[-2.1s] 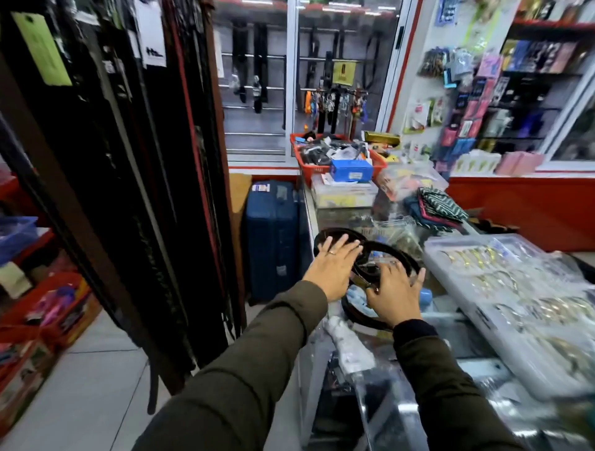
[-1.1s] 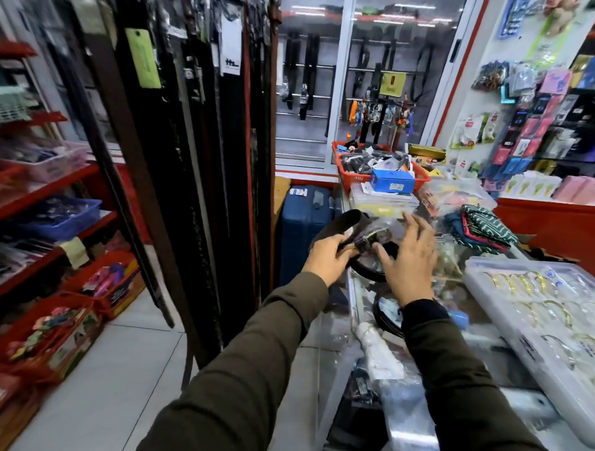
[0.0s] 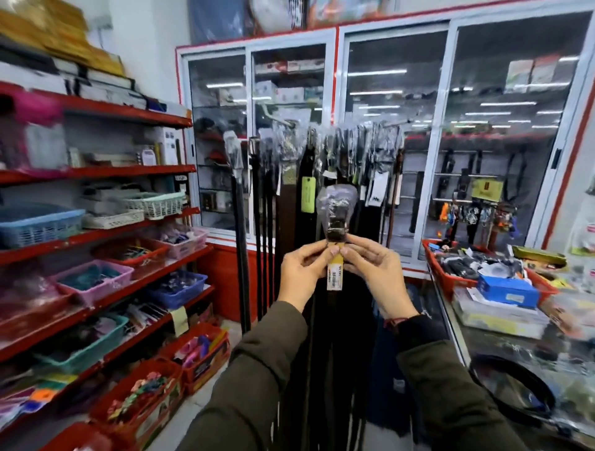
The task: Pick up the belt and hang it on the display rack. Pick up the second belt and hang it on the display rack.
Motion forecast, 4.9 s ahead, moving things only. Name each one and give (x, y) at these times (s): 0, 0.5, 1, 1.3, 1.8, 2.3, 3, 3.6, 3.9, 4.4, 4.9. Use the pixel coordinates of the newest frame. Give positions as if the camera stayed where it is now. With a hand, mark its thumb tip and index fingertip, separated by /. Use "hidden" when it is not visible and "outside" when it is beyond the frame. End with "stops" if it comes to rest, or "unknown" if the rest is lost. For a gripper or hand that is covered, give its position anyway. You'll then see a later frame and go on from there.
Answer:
dark brown belt with yellow tag: (334, 321) (281, 270) (268, 268) (271, 281) stops
black belt with yellow tag: outside outside outside outside outside outside outside (451, 442) (384, 402) (283, 302) (263, 277)
left hand: (332, 251)/(327, 245) (261, 147)/(262, 149) (261, 160)/(262, 161) (269, 198)/(265, 172) (387, 342)/(388, 307) outside outside (440, 397)/(432, 386) (382, 334)/(380, 324) (287, 199)/(283, 192) (261, 154)/(256, 155)
right hand: (344, 250)/(342, 236) (278, 145)/(277, 140) (280, 162)/(279, 154) (314, 201)/(307, 181) (433, 357)/(439, 326) outside outside (454, 391)/(449, 372) (387, 341)/(383, 327) (302, 206)/(299, 196) (273, 162)/(272, 160)

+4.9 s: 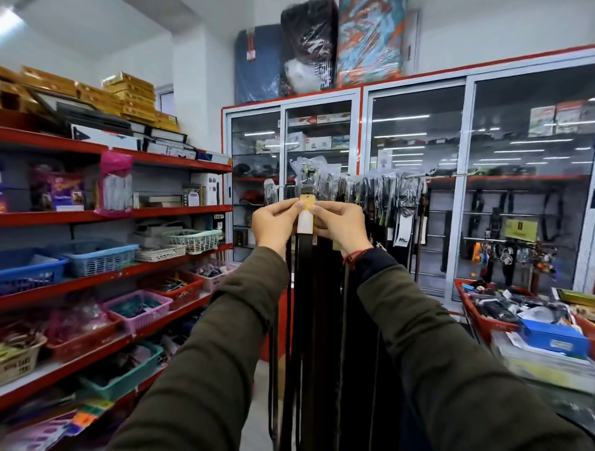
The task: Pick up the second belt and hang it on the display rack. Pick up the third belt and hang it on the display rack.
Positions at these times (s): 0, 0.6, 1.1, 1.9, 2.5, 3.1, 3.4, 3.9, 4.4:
black belt with yellow tag: (303, 307) (315, 322) stops
black belt with gold buckle: (566, 442) (566, 442) (566, 442) (563, 449) outside (448, 423) (431, 353) (435, 306) (432, 303)
left hand: (303, 204)/(298, 204) (336, 284)/(328, 252) (438, 399)/(433, 363) outside (516, 436)/(508, 419) (458, 353)/(445, 338) (440, 283)/(429, 269) (438, 216)/(425, 208) (430, 231)/(418, 221)
right hand: (312, 210)/(311, 208) (366, 279)/(375, 255) (466, 403)/(469, 374) outside (531, 435)/(532, 436) (470, 354)/(473, 336) (453, 279)/(452, 263) (449, 215)/(445, 207) (439, 225)/(436, 220)

